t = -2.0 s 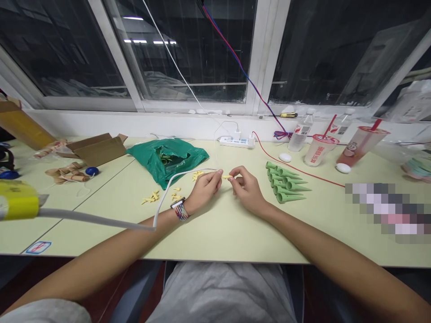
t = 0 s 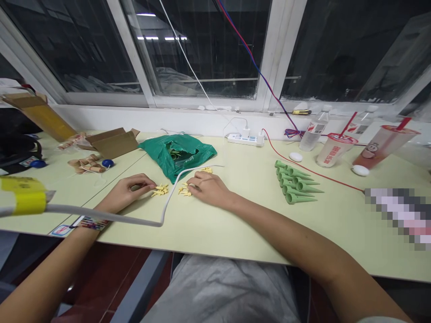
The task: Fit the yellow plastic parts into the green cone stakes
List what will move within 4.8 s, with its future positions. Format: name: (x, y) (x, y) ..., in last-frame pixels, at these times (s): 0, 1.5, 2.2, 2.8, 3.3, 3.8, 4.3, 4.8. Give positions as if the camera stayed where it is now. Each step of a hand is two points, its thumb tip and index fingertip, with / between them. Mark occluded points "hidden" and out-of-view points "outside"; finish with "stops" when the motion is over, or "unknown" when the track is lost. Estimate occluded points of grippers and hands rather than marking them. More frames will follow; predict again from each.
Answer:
small yellow plastic part: hidden hidden hidden hidden (219, 185) (250, 178) (242, 175) (240, 176)
left hand: (158, 186)/(156, 189) (168, 188)/(169, 188) (179, 189)/(179, 189) (188, 188)/(186, 188) (211, 198)/(214, 197) (247, 178)/(249, 181) (242, 176)/(241, 178) (241, 178)/(236, 188)
right hand: (189, 186)/(190, 189) (214, 176)/(211, 175) (214, 176)/(210, 175) (213, 176)/(210, 175) (222, 189)/(220, 184) (250, 175)/(251, 179) (240, 168)/(247, 183) (241, 170)/(243, 187)

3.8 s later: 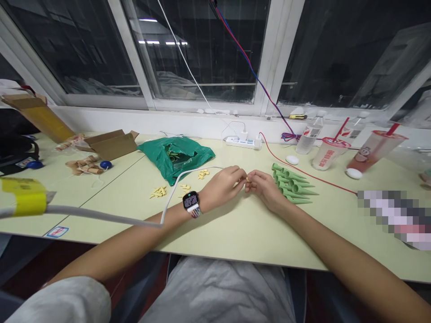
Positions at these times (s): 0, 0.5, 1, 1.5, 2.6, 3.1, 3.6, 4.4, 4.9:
small yellow plastic part: (246, 180) (239, 178) (237, 178) (240, 182) (241, 183) (241, 182) (241, 182) (240, 179) (240, 179)
left hand: (244, 181)/(245, 184) (239, 179)/(238, 181) (238, 181)/(233, 190) (240, 180)/(236, 191) (241, 183)/(233, 193) (242, 174)/(230, 190) (240, 179)/(232, 193) (236, 171)/(225, 189) (234, 171)/(227, 185)
right hand: (247, 178)/(248, 181) (237, 171)/(244, 186) (238, 173)/(240, 190) (241, 173)/(239, 191) (242, 173)/(249, 189) (244, 174)/(247, 191) (244, 173)/(249, 190) (240, 177)/(241, 183) (238, 179)/(242, 180)

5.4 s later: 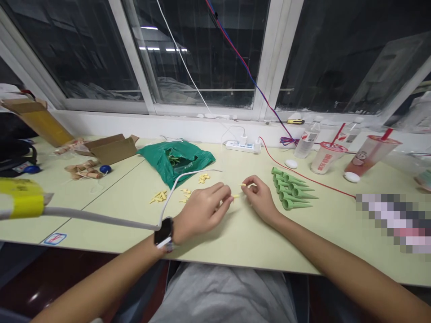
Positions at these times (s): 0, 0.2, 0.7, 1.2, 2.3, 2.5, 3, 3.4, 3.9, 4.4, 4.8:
small yellow plastic part: (243, 186) (224, 196) (187, 192) hidden hidden hidden hidden hidden hidden hidden hidden
small yellow plastic part: (235, 196) (188, 194) (157, 194) hidden hidden hidden hidden hidden hidden hidden hidden
small yellow plastic part: hidden hidden hidden hidden hidden (202, 184) (228, 194) (240, 183) (239, 186) stops
left hand: (230, 198)/(228, 202) (185, 195)/(185, 199) (157, 194)/(157, 194) (157, 192)/(157, 193) (186, 201)/(186, 201) (186, 199)/(188, 200) (224, 202)/(226, 196) (240, 186)/(236, 190) (238, 189)/(236, 192) (239, 186)/(235, 194) (243, 182)/(235, 194)
right hand: (241, 185)/(243, 186) (224, 199)/(224, 198) (188, 194)/(189, 194) (192, 186)/(193, 193) (201, 185)/(200, 185) (204, 187)/(201, 188) (229, 199)/(229, 191) (240, 178)/(245, 190) (238, 178)/(244, 194) (239, 177)/(243, 192) (241, 178)/(240, 194)

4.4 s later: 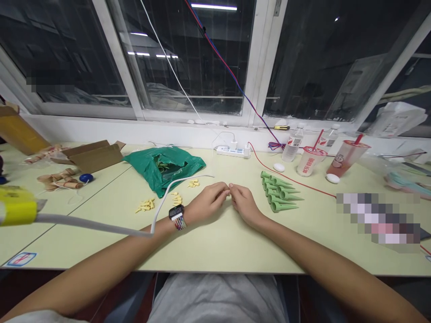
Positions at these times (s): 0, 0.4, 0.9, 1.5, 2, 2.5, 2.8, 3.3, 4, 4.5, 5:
small yellow plastic part: (229, 194) (231, 193) (230, 191) (229, 194) (227, 193) (227, 190) (230, 188) (230, 189) (211, 200) (176, 197) hidden
small yellow plastic part: hidden hidden hidden hidden (223, 194) (223, 190) (224, 187) (225, 187) (169, 193) (145, 199) hidden
left hand: (230, 191)/(226, 199) (234, 188)/(226, 200) (232, 189)/(226, 197) (232, 192)/(225, 204) (230, 190)/(217, 200) (225, 180)/(218, 197) (226, 184)/(222, 192) (225, 183)/(218, 195) (165, 196)/(166, 199) (146, 199)/(145, 202) (142, 200)/(141, 204)
right hand: (230, 183)/(234, 198) (232, 183)/(231, 200) (232, 187)/(235, 197) (230, 184)/(233, 200) (230, 191)/(231, 198) (228, 189)/(230, 193) (229, 188)/(231, 192) (228, 188)/(231, 189) (212, 204)/(210, 202) (176, 197)/(176, 198) (175, 197)/(177, 199)

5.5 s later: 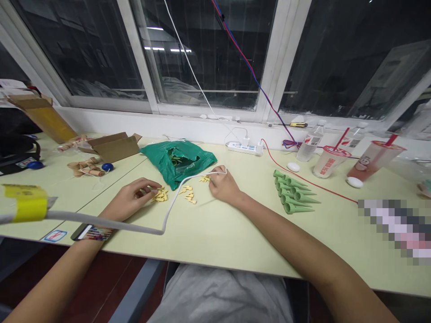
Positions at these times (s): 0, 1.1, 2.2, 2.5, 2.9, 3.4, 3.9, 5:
small yellow plastic part: (207, 179) (236, 193) (240, 188) (240, 189) (239, 190) (238, 188) (238, 189) (238, 183)
left hand: (162, 190)/(162, 190) (235, 198)/(234, 197) (242, 185)/(235, 197) (244, 181)/(237, 195) (243, 185)/(236, 195) (240, 183)/(234, 195) (240, 187)/(235, 193) (238, 182)/(233, 188)
right hand: (211, 182)/(206, 179) (235, 188)/(236, 189) (240, 178)/(248, 193) (240, 175)/(241, 192) (242, 185)/(247, 194) (239, 180)/(240, 195) (243, 186)/(244, 195) (241, 181)/(244, 192)

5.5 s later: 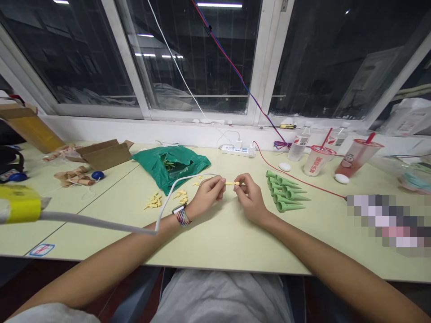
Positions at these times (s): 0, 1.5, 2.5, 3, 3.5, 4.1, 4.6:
small yellow plastic part: (229, 183) (156, 192) hidden hidden hidden hidden hidden
small yellow plastic part: hidden (198, 183) (206, 191) (213, 192) (212, 193) (234, 186) (231, 186)
small yellow plastic part: hidden hidden hidden (185, 196) (194, 198) (212, 192) (227, 186)
left hand: (226, 179)/(223, 193) (151, 193)/(157, 189) (175, 211)/(176, 202) (184, 203)/(183, 203) (195, 203)/(193, 200) (230, 189)/(233, 191) (232, 187)/(230, 194)
right hand: (236, 186)/(236, 185) (201, 183)/(195, 183) (209, 193)/(206, 192) (218, 194)/(215, 193) (216, 193)/(213, 193) (233, 180)/(238, 193) (231, 181)/(236, 196)

